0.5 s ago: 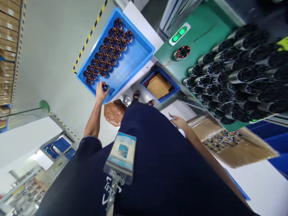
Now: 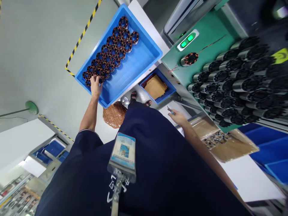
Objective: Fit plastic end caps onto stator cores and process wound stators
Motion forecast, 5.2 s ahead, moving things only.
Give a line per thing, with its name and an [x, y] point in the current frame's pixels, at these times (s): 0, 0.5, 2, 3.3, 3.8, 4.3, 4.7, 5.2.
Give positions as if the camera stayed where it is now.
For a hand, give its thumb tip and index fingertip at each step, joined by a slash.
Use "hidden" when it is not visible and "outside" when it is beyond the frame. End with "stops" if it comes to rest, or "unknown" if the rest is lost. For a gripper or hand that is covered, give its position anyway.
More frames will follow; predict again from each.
copper-wound stator: [189, 59] [189, 59] [280, 163] hidden [253, 151] [168, 106] [164, 96] [177, 107]
blue-handled wire cutters: [171, 112] [177, 116] outside outside [282, 185] [180, 110] [172, 98] [185, 101]
left hand: [104, 84]/[102, 79] [191, 62]/[185, 49] outside/[278, 166] unknown
right hand: [166, 113]/[168, 111] [170, 117]/[174, 115] outside [269, 187]/[268, 182] [262, 177]/[253, 167] [176, 105]/[171, 113] [168, 93]/[166, 100] [178, 102]/[175, 108]

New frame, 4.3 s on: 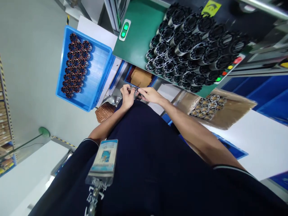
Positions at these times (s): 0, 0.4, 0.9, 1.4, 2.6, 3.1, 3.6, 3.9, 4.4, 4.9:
copper-wound stator: [134, 92] [134, 84] [135, 89] [139, 108] [143, 108] [136, 97] [130, 94] [133, 98] [137, 104] [139, 106]
blue-handled wire cutters: [142, 92] [141, 84] [140, 83] [160, 109] [171, 122] [151, 101] [144, 88] [160, 106] [163, 113] [147, 91]
left hand: [133, 88]/[130, 89] [134, 83]/[132, 81] [136, 92]/[136, 86] [130, 109]/[140, 92] [145, 112]/[148, 92] [138, 93]/[136, 88] [126, 88]/[129, 85] [130, 99]/[137, 83] [134, 108]/[142, 91] unknown
right hand: [134, 89]/[138, 97] [135, 81]/[138, 88] [132, 86]/[138, 91] [143, 120]/[145, 115] [165, 121]/[152, 104] [144, 102]/[139, 100] [143, 94]/[137, 86] [157, 108]/[143, 92] [160, 112]/[147, 98] [143, 94]/[140, 93]

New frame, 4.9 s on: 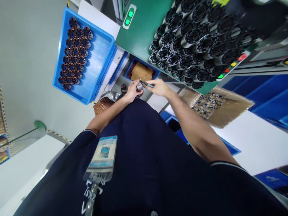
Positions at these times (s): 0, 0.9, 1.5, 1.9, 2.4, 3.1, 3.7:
copper-wound stator: [143, 92] [145, 95] [148, 101] [145, 96] [133, 90] [96, 83] [77, 89]
blue-handled wire cutters: [148, 85] [169, 107] [168, 106] [162, 102] [139, 88] [153, 94] [151, 89]
right hand: [144, 88]/[141, 88] [163, 102]/[159, 79] [163, 104]/[154, 82] [157, 102]/[150, 80] [138, 90]/[137, 91] [146, 95]/[148, 94] [147, 93]/[149, 90]

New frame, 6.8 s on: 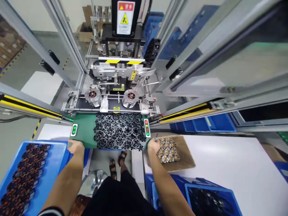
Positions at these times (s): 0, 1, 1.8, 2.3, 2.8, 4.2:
right hand: [146, 137]/[148, 136] [154, 138]/[158, 140] stops

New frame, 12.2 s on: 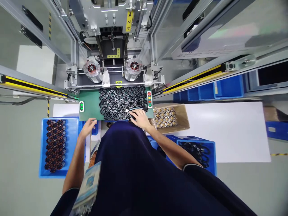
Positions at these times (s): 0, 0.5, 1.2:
left hand: [97, 120]/[96, 121] [99, 78]/[92, 70] [105, 78]/[93, 72]
right hand: [131, 118]/[128, 114] [134, 76]/[135, 69] [132, 80]/[137, 78]

